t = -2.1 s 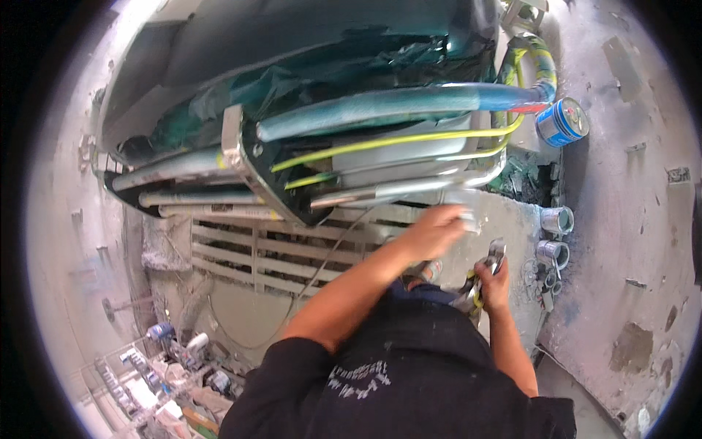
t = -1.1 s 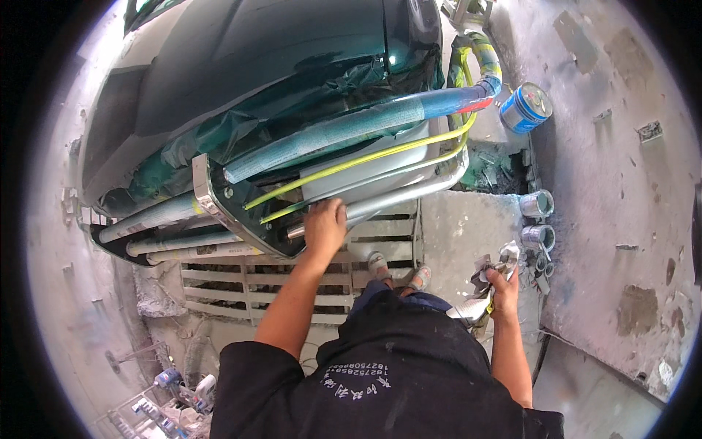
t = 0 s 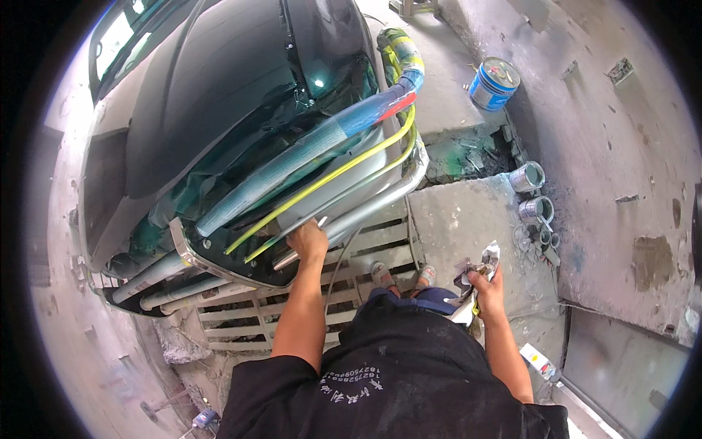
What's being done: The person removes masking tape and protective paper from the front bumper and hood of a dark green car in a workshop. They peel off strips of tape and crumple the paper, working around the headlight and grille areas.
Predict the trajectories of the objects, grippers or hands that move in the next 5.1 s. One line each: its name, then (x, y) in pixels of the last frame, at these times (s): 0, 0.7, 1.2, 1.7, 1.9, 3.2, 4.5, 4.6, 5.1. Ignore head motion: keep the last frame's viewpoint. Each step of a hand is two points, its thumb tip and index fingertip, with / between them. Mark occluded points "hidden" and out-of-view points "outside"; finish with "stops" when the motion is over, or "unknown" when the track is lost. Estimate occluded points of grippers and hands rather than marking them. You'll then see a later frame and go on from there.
crumpled wad of masking paper and tape: (476, 279) (528, 220) (521, 213) (522, 213) (516, 213) (513, 212) (494, 209) (493, 204) (520, 201)
gray painted masking paper strip: (353, 217) (381, 213) (393, 203) (365, 215) (365, 217) (376, 207) hidden hidden hidden
left hand: (315, 218)/(309, 218) (501, 216)/(496, 215) (389, 216)/(397, 223) (328, 240)/(328, 239) (352, 234)/(345, 232) (354, 209)/(361, 213) (470, 183)/(491, 192) (475, 181)/(494, 188) (507, 185)/(513, 181)
right hand: (471, 275)/(479, 259) (531, 222)/(515, 208) (519, 206)/(509, 195) (519, 207)/(511, 197) (513, 209)/(503, 198) (503, 207)/(501, 190) (488, 209)/(495, 167) (486, 215)/(493, 164) (526, 217)/(527, 163)

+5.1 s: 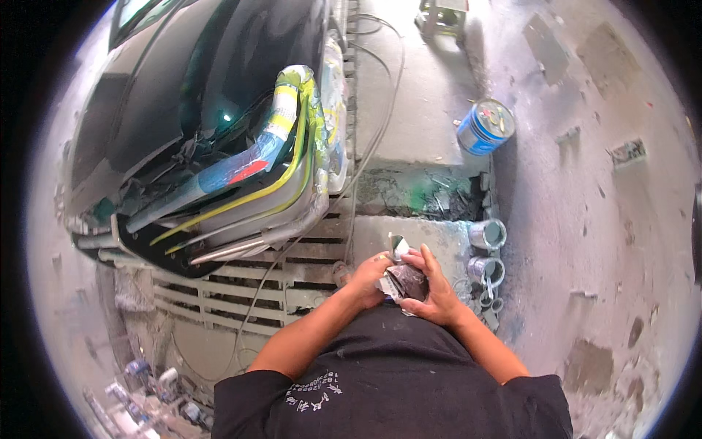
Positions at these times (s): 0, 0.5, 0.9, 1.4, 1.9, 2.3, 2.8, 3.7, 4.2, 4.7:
crumpled wad of masking paper and tape: (404, 281) (436, 242) (456, 219) (447, 222) (446, 226) (447, 227) (451, 228) (453, 227) (449, 226) (441, 228)
gray masking paper wrap: (298, 226) (298, 226) (298, 226) (298, 226) (298, 226) (298, 226) (290, 228) (300, 232) (287, 234) (284, 237)
left hand: (400, 258)/(412, 254) (428, 239)/(451, 231) (278, 238)/(276, 239) (267, 227)/(262, 228) (272, 224)/(270, 225) (269, 230)/(264, 230) (266, 251)/(264, 252) (302, 251)/(305, 247) (278, 242)/(276, 244) (276, 242)/(276, 243)
right hand: (401, 301)/(426, 243) (422, 240)/(447, 184) (442, 217)/(450, 185) (436, 215)/(442, 192) (437, 221)/(443, 201) (437, 223)/(442, 202) (442, 224)/(447, 204) (443, 224)/(444, 203) (441, 224)/(441, 202) (430, 229)/(428, 207)

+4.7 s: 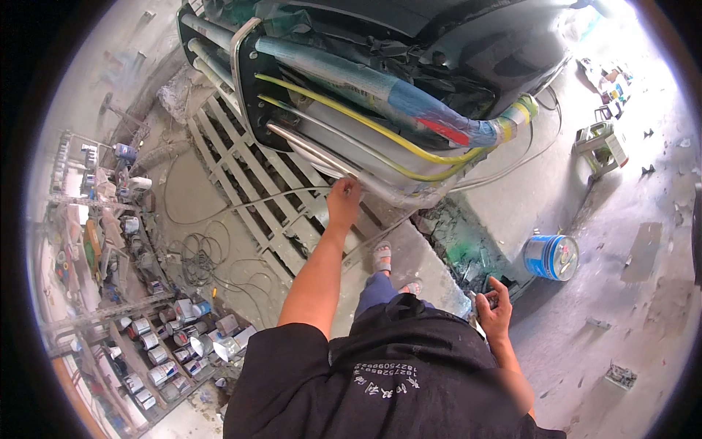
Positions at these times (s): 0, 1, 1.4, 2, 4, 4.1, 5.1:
crumpled wad of masking paper and tape: (485, 303) (484, 304) (482, 302) (480, 303) (477, 303) (477, 304) (464, 296)
left hand: (357, 185)/(355, 185) (362, 189)/(358, 184) (359, 190)/(358, 187) (370, 197)/(368, 193) (358, 186)/(353, 188) (358, 187)/(354, 188) (371, 176)/(370, 177)
right hand: (478, 297)/(491, 280) (476, 298)/(489, 281) (473, 298)/(487, 280) (473, 298)/(485, 279) (468, 299)/(482, 281) (468, 299)/(483, 282) (457, 290)/(470, 275)

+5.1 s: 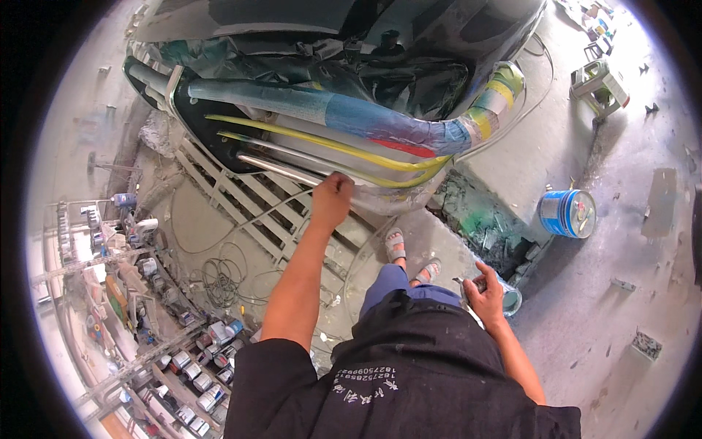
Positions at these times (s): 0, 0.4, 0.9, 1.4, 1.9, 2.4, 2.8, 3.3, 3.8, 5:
crumpled wad of masking paper and tape: (475, 289) (477, 292) (468, 292) (479, 305) (480, 306) (482, 306) (482, 305) (482, 303) (485, 305) (522, 305)
gray masking paper wrap: (371, 199) (377, 198) (377, 201) (394, 206) (410, 193) (411, 193) (413, 191) (413, 194) (413, 194) hidden
left hand: (352, 186)/(351, 186) (354, 185)/(345, 180) (356, 186)/(358, 182) (397, 234)/(395, 234) (399, 191)/(391, 188) (400, 187)/(395, 182) (395, 198)/(383, 194) (380, 222)/(379, 217) (371, 218)/(367, 217) (362, 206)/(356, 209)
right hand: (466, 284)/(479, 265) (468, 287)/(483, 269) (458, 288)/(473, 271) (469, 298)/(486, 282) (471, 302)/(487, 287) (473, 302)/(489, 287) (474, 300)/(489, 285) (474, 299)/(490, 284) (477, 300)/(493, 284) (515, 300)/(528, 284)

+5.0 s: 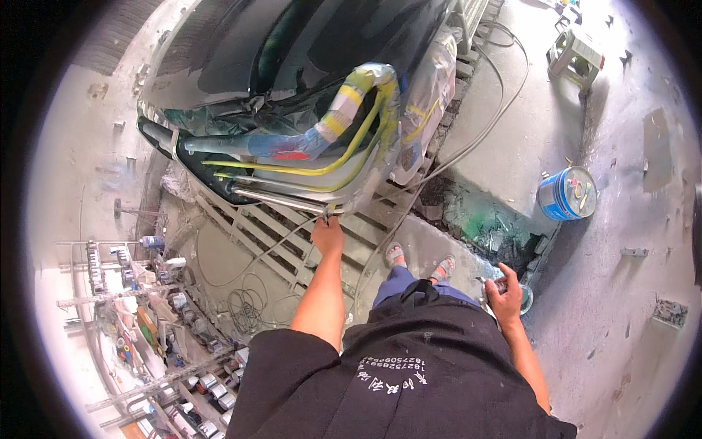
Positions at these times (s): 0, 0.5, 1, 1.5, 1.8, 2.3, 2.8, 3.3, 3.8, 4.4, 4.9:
crumpled wad of masking paper and tape: (497, 288) (506, 274) (432, 230) (434, 240) (433, 239) (479, 222) (470, 237) (482, 240) stops
small scrap of yellow masking tape: (332, 210) (383, 242) hidden hidden hidden hidden hidden hidden hidden hidden hidden
left hand: (331, 215)/(328, 219) (378, 253)/(381, 246) (413, 205)/(432, 205) (423, 214)/(449, 213) (403, 205)/(447, 202) (352, 217)/(354, 215) (357, 215)/(358, 212) (366, 218)/(375, 215) (367, 196)/(372, 201) (355, 209)/(350, 199) (349, 198)/(339, 191)
right hand: (487, 282)/(500, 264) (497, 271)/(507, 250) (424, 235)/(444, 194) (423, 240)/(436, 196) (417, 248)/(433, 201) (465, 219)/(480, 188) (460, 238)/(470, 213) (472, 241)/(482, 218) (475, 244)/(484, 222) stops

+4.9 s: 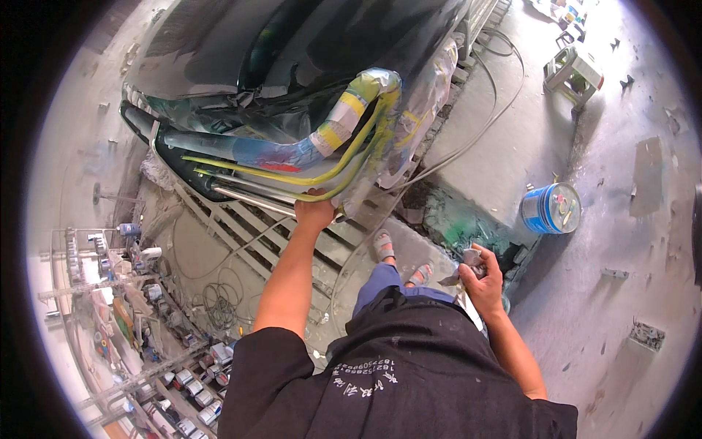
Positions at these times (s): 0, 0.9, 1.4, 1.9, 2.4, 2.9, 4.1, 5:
crumpled wad of masking paper and tape: (471, 267) (476, 279) (478, 269) (425, 257) (448, 256) (476, 254) (520, 236) (506, 229)
left hand: (333, 207)/(324, 199) (347, 173)/(344, 179) (335, 212)/(341, 200) (415, 232)/(443, 230) (399, 213)/(433, 212) (384, 158)/(367, 151) (372, 160)/(367, 158) (379, 183)/(373, 182)
right hand: (462, 268)/(475, 248) (466, 278)/(481, 258) (467, 268)/(482, 248) (417, 254)/(435, 210) (434, 256)/(460, 214) (465, 253)/(487, 221) (513, 239)/(518, 216) (501, 235)/(504, 211)

